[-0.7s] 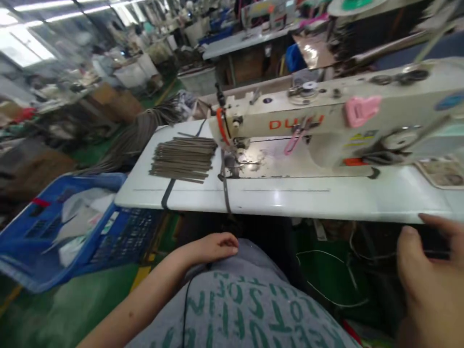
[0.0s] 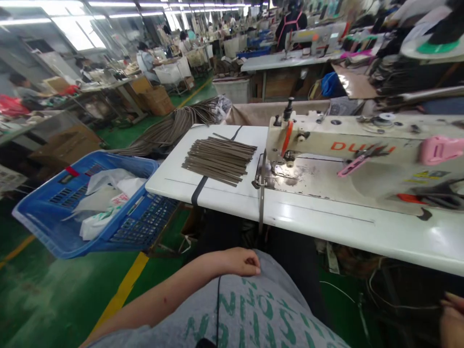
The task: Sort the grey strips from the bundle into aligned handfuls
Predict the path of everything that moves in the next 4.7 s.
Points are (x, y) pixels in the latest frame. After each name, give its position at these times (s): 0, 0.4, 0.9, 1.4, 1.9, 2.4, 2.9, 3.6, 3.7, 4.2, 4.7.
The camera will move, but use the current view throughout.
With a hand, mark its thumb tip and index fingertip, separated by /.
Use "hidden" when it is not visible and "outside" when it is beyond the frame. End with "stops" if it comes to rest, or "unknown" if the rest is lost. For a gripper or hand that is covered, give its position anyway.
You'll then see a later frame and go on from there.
bundle of grey strips: hidden hidden hidden (206, 168) (205, 167) (204, 175) (205, 185) (204, 188) stops
left hand: (259, 274)/(260, 271) (239, 239)/(244, 236) (213, 230)/(219, 228) (213, 210)/(220, 209) (208, 197)/(212, 196) (197, 178)/(205, 180) (198, 183)/(203, 187) (204, 189)/(206, 193) (204, 189)/(206, 193) (203, 191)/(204, 194) (206, 189)/(206, 196)

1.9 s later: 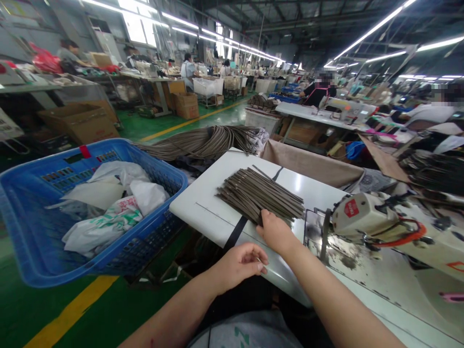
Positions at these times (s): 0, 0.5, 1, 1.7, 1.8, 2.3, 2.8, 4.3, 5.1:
bundle of grey strips: (246, 207) (259, 228) (258, 241) (256, 245) (256, 245) (255, 247) (254, 248) (254, 252) (253, 253)
left hand: (266, 265)/(265, 260) (255, 232)/(254, 231) (251, 237)/(250, 239) (259, 249)/(251, 248) (260, 249)/(251, 247) (252, 248)/(249, 248) (261, 250)/(251, 253) (262, 252)/(253, 250) (264, 252)/(261, 254)
right hand: (261, 224)/(260, 220) (255, 239)/(255, 238) (258, 253)/(256, 247) (255, 260)/(254, 246) (254, 261)/(254, 247) (259, 255)/(254, 252) (259, 260)/(256, 254) (264, 259)/(258, 253) (264, 260)/(262, 262)

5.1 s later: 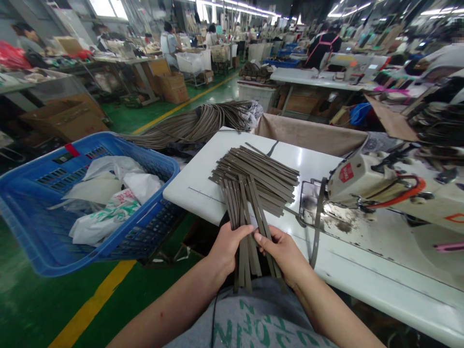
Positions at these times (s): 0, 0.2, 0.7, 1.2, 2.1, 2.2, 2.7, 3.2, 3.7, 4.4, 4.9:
bundle of grey strips: (245, 227) (242, 230) (243, 229) (230, 227) (217, 223) (217, 224) (218, 229) (222, 232) (234, 236) (240, 236) (242, 240)
left hand: (256, 225)/(254, 228) (249, 225)/(247, 226) (259, 226)/(251, 230) (242, 218)/(239, 222) (229, 212)/(228, 212) (229, 212)/(226, 213) (231, 217)/(228, 217) (240, 229)/(236, 227) (250, 233)/(244, 232) (255, 235)/(250, 231) (256, 239)/(255, 239)
right hand: (255, 233)/(255, 235) (259, 230)/(257, 236) (254, 235)/(251, 242) (259, 211)/(260, 205) (259, 213)/(258, 209) (258, 213)/(257, 210) (247, 218)/(248, 223) (252, 248)/(253, 247) (248, 250)/(247, 248) (255, 250)/(253, 242) (263, 242)/(259, 247)

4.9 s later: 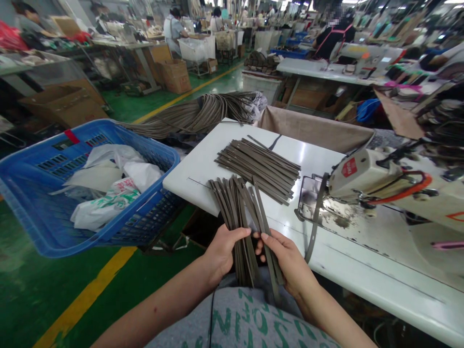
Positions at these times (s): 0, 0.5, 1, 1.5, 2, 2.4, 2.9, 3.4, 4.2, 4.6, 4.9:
bundle of grey strips: (241, 230) (239, 230) (239, 229) (225, 223) (220, 222) (220, 222) (227, 226) (236, 227) stops
left hand: (254, 230)/(254, 230) (257, 230)/(251, 231) (251, 229)/(248, 228) (237, 217)/(235, 213) (231, 213)/(230, 212) (233, 215)/(230, 214) (245, 223)/(242, 218) (248, 223)/(245, 221) (252, 225)/(246, 227) stops
right hand: (261, 233)/(257, 238) (255, 237)/(253, 239) (253, 237)/(254, 248) (264, 199)/(268, 191) (264, 195)/(264, 193) (267, 193)/(267, 194) (252, 227)/(252, 224) (255, 233)/(251, 223) (252, 237)/(250, 228) (254, 235)/(250, 227) (256, 233)/(251, 229)

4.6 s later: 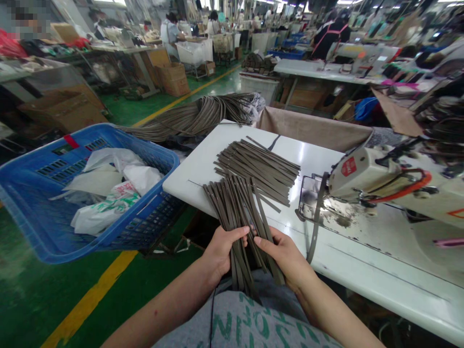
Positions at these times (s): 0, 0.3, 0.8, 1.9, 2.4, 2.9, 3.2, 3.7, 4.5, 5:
bundle of grey strips: (239, 230) (239, 230) (240, 231) (235, 232) (225, 230) (222, 227) (225, 228) (237, 231) stops
left hand: (250, 227)/(247, 229) (250, 227)/(248, 228) (249, 228)/(246, 225) (251, 229)/(248, 228) (236, 223)/(232, 217) (232, 221)/(229, 208) (240, 223)/(237, 219) (248, 229)/(244, 224) stops
right hand: (255, 237)/(251, 228) (257, 234)/(252, 231) (253, 239)/(251, 229) (252, 242)/(246, 233) (262, 199)/(270, 182) (264, 201)/(262, 201) (257, 215)/(259, 224) (251, 241)/(250, 236) (254, 239)/(252, 233) (247, 245)/(245, 237)

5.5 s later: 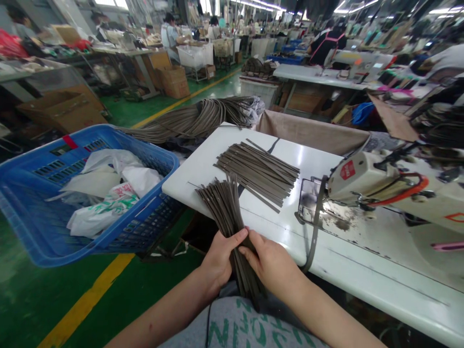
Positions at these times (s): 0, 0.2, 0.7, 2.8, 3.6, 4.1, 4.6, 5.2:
handful of grey strips: hidden hidden hidden hidden hidden (263, 177) (257, 176) (267, 164)
left hand: (247, 231)/(245, 228) (241, 226)/(237, 225) (235, 219)/(230, 217) unknown
right hand: (245, 248)/(243, 242) (238, 244)/(239, 237) (267, 209)/(262, 208) unknown

